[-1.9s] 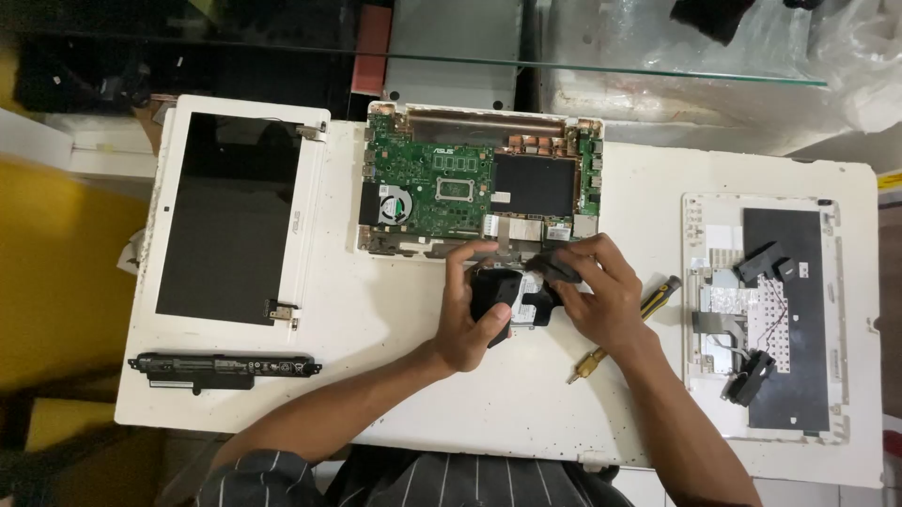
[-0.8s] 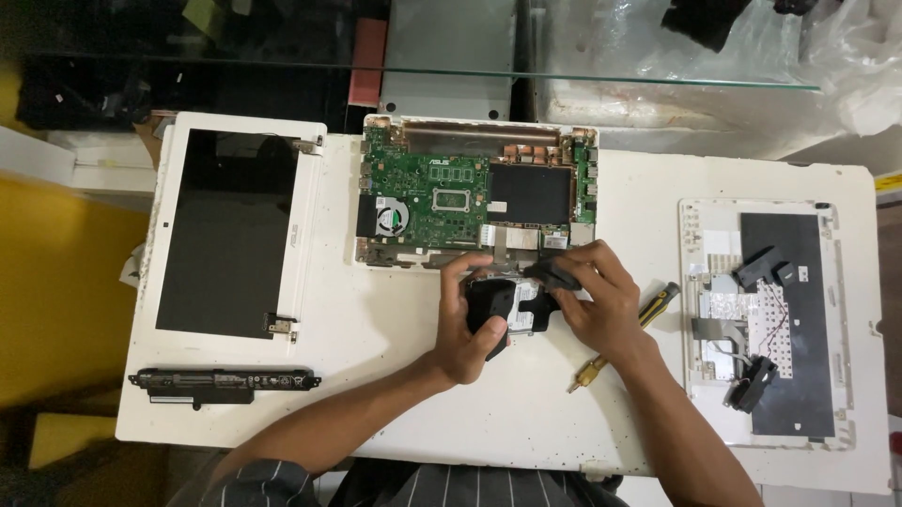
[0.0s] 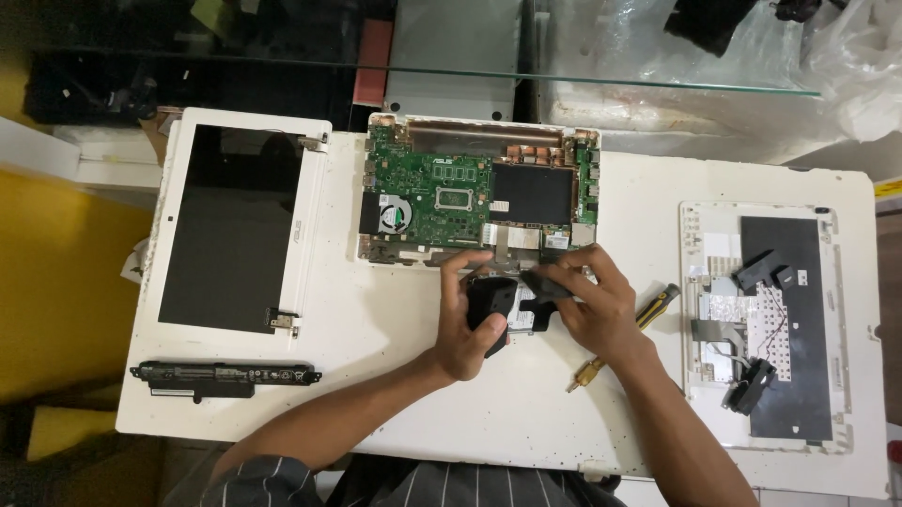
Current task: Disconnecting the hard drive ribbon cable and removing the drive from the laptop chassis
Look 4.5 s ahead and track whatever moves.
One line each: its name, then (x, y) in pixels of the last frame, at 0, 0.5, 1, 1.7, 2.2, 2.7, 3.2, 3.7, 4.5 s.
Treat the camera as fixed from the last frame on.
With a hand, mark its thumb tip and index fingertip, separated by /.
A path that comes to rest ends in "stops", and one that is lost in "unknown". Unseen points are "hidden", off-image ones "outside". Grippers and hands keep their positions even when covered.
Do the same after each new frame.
small black brush: (545, 283) (556, 283) (553, 281) (557, 280) (555, 280) (545, 289) (548, 284) (562, 270) (560, 272)
right hand: (544, 272)/(540, 275) (558, 269)/(551, 270) (553, 268)/(546, 269) (560, 265)/(550, 265) (559, 265)/(550, 267) (546, 277)/(541, 278) (551, 273)/(548, 271) (565, 259)/(563, 261) (560, 264)/(558, 261)

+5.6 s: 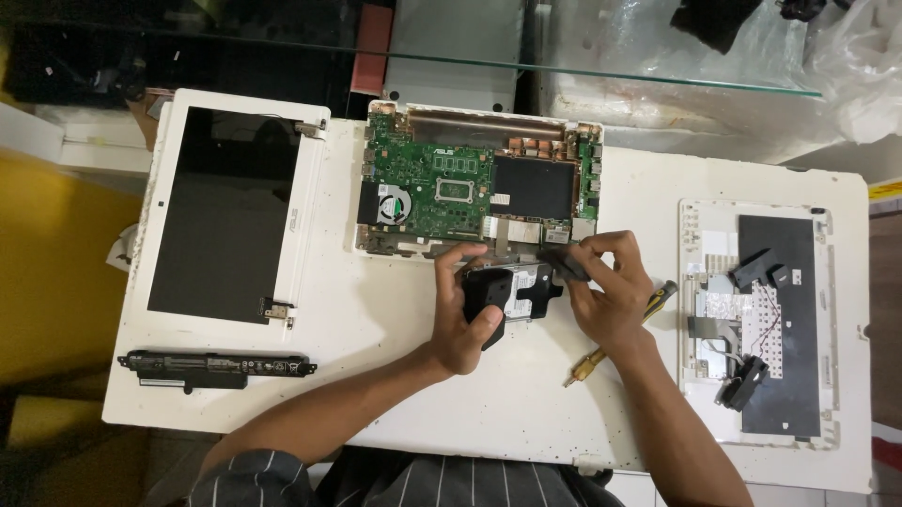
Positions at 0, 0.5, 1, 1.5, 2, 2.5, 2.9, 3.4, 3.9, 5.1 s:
right hand: (566, 252)/(567, 254) (564, 253)/(563, 255) (569, 247)/(565, 248) (563, 255)/(557, 258) (575, 245)/(572, 246) (567, 255)/(564, 255) (574, 246)/(563, 248) (562, 256)/(546, 251) (573, 253)/(549, 253) (570, 259)/(550, 263)

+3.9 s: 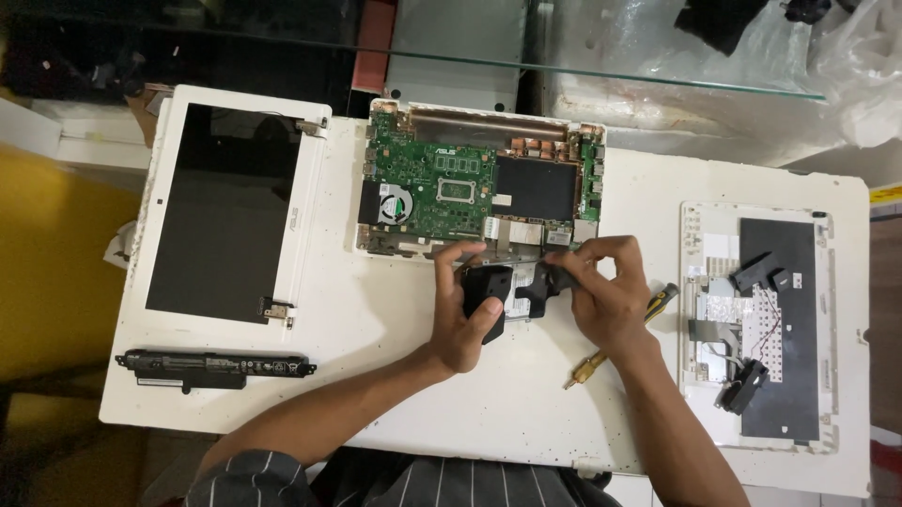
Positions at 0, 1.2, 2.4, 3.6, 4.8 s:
right hand: (576, 256)/(552, 256) (573, 263)/(553, 267) (585, 246)/(568, 247) (584, 250)/(567, 251) (554, 265)/(534, 268)

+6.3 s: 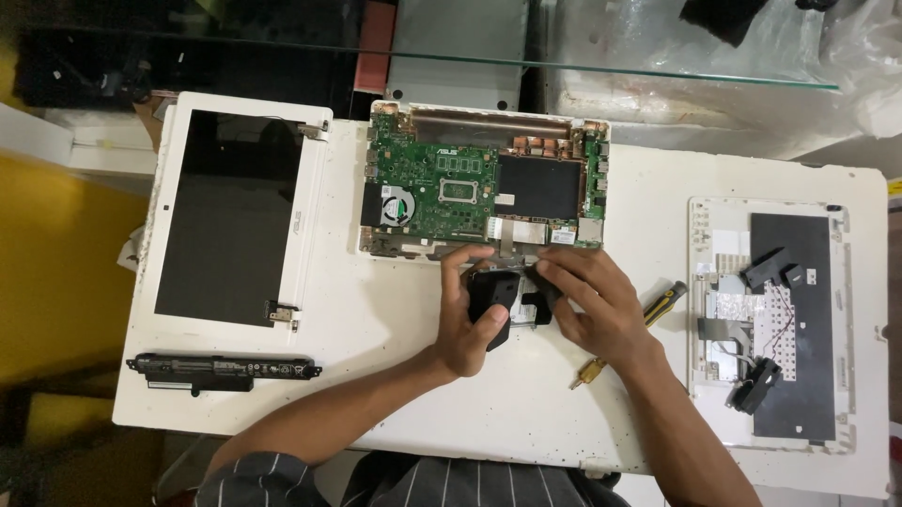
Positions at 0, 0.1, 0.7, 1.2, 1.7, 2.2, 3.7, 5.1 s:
hard drive with black cover flaps: (510, 297) (510, 297) (511, 297) (510, 299) (512, 298) (512, 300) (521, 313) (515, 305)
small black brush: (547, 272) (542, 273) (573, 261) (562, 269) (570, 261) (566, 265) (559, 274) (563, 275)
left hand: (503, 309)/(488, 259) (504, 311)/(490, 259) (502, 312)/(488, 258) (504, 311)/(492, 255) (506, 315)/(489, 257) (509, 314)/(492, 262) (518, 317)/(510, 258) (510, 316)/(501, 257)
right hand: (555, 279)/(535, 269) (544, 286)/(529, 280) (571, 265)/(557, 263) (554, 274)/(543, 272) (561, 265)/(550, 262) (556, 272)/(546, 267) (551, 276)/(543, 271) (554, 281)/(542, 283)

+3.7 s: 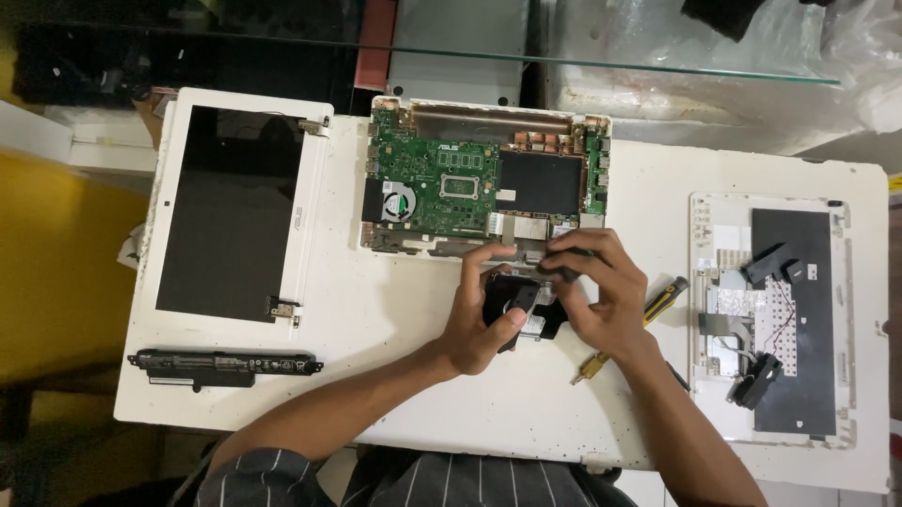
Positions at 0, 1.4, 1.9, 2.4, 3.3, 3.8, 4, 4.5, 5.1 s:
hard drive with black cover flaps: (523, 307) (517, 299) (518, 294) (514, 290) stops
small black brush: (561, 268) (566, 268) (587, 256) (574, 265) (582, 253) (576, 253) (574, 259) (576, 250) (575, 252)
left hand: (520, 311)/(512, 253) (512, 310)/(503, 251) (509, 303)/(497, 247) (501, 299)/(488, 245) (497, 295)/(487, 242) stops
right hand: (553, 270)/(546, 265) (557, 274)/(545, 277) (581, 257)/(571, 254) (564, 272)/(557, 273) (575, 258)/(564, 259) (569, 255)/(558, 257) (566, 262)/(556, 264) (570, 249)/(560, 251) (565, 252)/(557, 251)

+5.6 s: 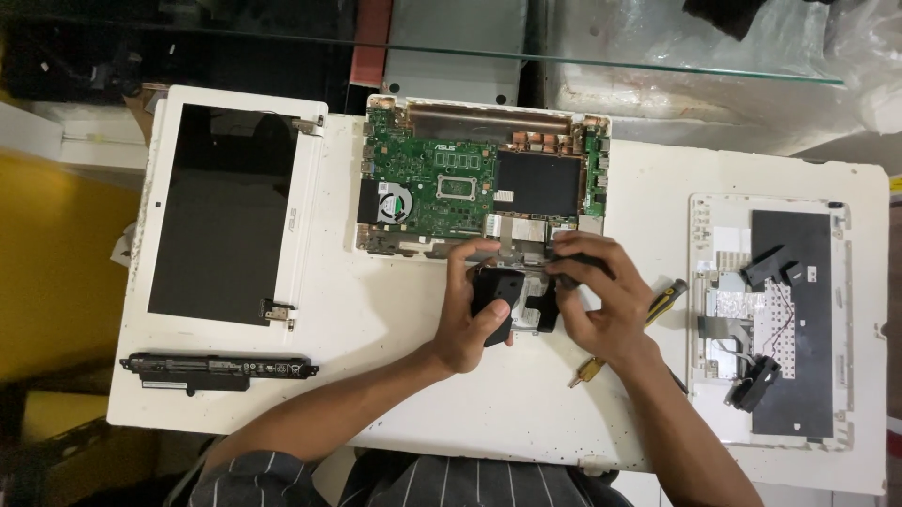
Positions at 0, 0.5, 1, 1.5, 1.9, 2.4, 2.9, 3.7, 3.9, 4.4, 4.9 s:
hard drive with black cover flaps: (514, 299) (517, 303) (521, 311) (527, 323) stops
small black brush: (571, 266) (569, 260) (557, 275) (554, 274) (551, 272) (544, 276) (558, 266) (550, 270) (546, 274) (557, 266) (547, 272)
left hand: (504, 307)/(495, 248) (510, 311)/(503, 253) (515, 320)/(508, 252) (524, 327)/(521, 255) (526, 328)/(524, 254) stops
right hand: (561, 271)/(550, 271) (564, 265)/(556, 262) (551, 274)/(538, 272) (548, 285)/(537, 276) (549, 278)/(526, 280) (545, 281)/(524, 283) (566, 273)/(536, 276) (550, 276)/(526, 276) (549, 280)/(526, 280) (557, 269)/(537, 269) (549, 279)/(526, 279)

